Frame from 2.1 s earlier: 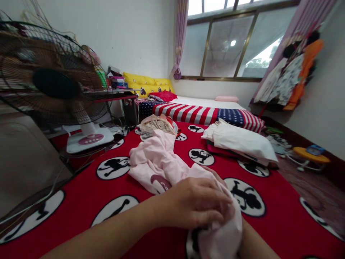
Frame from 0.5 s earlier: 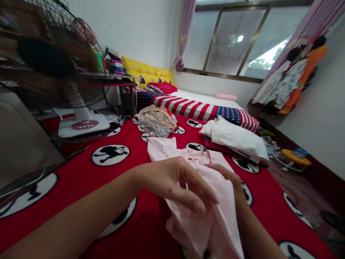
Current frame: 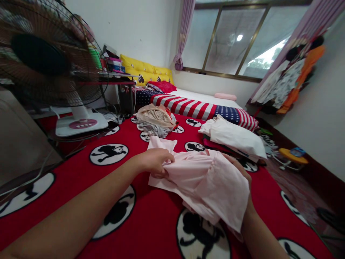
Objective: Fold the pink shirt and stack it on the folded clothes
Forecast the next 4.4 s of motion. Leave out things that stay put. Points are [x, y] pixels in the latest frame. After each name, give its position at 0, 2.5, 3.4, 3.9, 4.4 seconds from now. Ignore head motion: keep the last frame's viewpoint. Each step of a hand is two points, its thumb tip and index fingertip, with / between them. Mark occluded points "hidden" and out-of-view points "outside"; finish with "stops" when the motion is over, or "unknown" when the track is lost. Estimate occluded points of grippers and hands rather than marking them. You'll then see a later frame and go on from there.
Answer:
pink shirt: [202, 180] [193, 157] [184, 188] [187, 203] [188, 201]
right hand: [224, 168]/[220, 156] [259, 157]/[275, 143] outside/[224, 250] [207, 169]/[213, 156] [248, 163]/[247, 166]

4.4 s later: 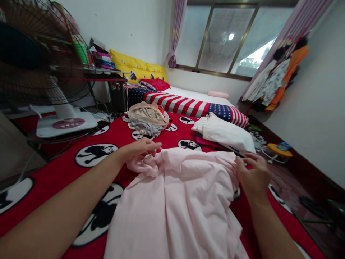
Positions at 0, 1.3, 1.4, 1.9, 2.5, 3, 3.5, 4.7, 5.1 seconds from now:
pink shirt: [181, 198] [174, 187] [174, 187] [177, 190] [170, 202] [174, 200] [181, 170] [188, 173] [187, 166]
left hand: [162, 145]/[155, 155] [151, 147]/[154, 141] [150, 147]/[152, 139] [124, 161]/[127, 151] [109, 138]/[114, 135] [143, 144]/[140, 142] [139, 171]/[144, 168] [149, 208]/[154, 206] [126, 173]/[133, 168]
right hand: [238, 158]/[238, 161] [199, 170]/[199, 165] [199, 170]/[199, 168] [218, 164]/[217, 163] [240, 185]/[238, 178] [217, 161]/[221, 164] [237, 204]/[234, 191] [264, 210]/[258, 201] [265, 209]/[259, 200]

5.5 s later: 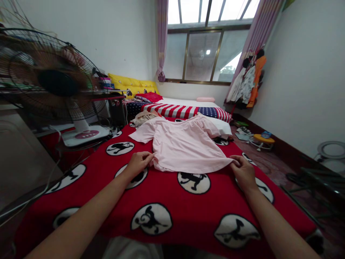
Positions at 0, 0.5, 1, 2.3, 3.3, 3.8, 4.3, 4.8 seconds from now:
pink shirt: [185, 144] [184, 142] [181, 142] [179, 144] [181, 140] [180, 161] [178, 167] [183, 167]
left hand: [154, 155]/[153, 161] [153, 155]/[150, 157] [140, 148]/[140, 145] [130, 151]/[134, 146] unknown
right hand: [229, 161]/[229, 158] [230, 160]/[230, 159] [232, 159]/[231, 159] [229, 164]/[228, 160] [251, 152]/[246, 148] unknown

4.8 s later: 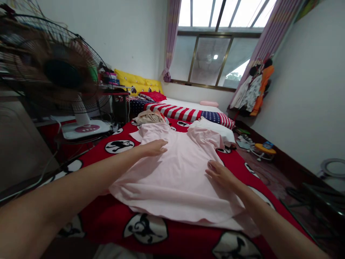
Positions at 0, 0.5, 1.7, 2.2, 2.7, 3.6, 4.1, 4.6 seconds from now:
pink shirt: [182, 173] [180, 171] [180, 165] [172, 166] [170, 165] [178, 168] [176, 167] [180, 165]
left hand: [167, 150]/[169, 145] [171, 140]/[172, 135] [169, 138]/[169, 135] [164, 137]/[168, 133] [142, 135]/[137, 131] [168, 123]/[166, 120] [119, 177]/[112, 176] [157, 157]/[150, 164]
right hand: [205, 170]/[204, 164] [193, 143]/[191, 138] [197, 129]/[196, 131] [176, 144]/[179, 139] [177, 143]/[179, 139] [180, 142]/[179, 140] [176, 143]/[178, 143] [184, 124]/[184, 125]

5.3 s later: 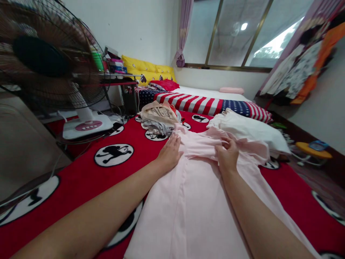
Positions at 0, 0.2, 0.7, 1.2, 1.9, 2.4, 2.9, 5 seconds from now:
pink shirt: [202, 187] [202, 188] [201, 180] [199, 174] [207, 178] [207, 184] [209, 187] [195, 200]
left hand: [181, 151]/[181, 137] [183, 154]/[181, 138] [187, 155]/[185, 142] [186, 154]/[188, 140] [186, 155]/[188, 143] [193, 160]/[195, 152] [192, 160]/[195, 153] [189, 133]/[189, 132]
right hand: [217, 146]/[220, 137] [221, 148]/[221, 141] [179, 128]/[183, 128] [182, 124]/[184, 127] [210, 143]/[216, 146] [248, 137]/[255, 133] [263, 147]/[267, 155] unknown

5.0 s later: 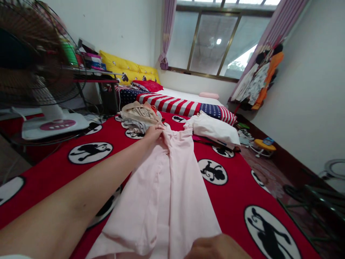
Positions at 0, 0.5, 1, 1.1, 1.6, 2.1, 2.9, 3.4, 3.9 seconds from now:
pink shirt: [170, 187] [172, 176] [173, 175] [174, 175] [174, 174] [175, 174] [174, 175] [174, 170] [175, 166]
left hand: [167, 130]/[166, 130] [166, 139]/[164, 130] [162, 140]/[165, 129] [162, 139]/[164, 129] [160, 136]/[163, 137] [162, 137]/[161, 130] [162, 139]/[166, 138] stops

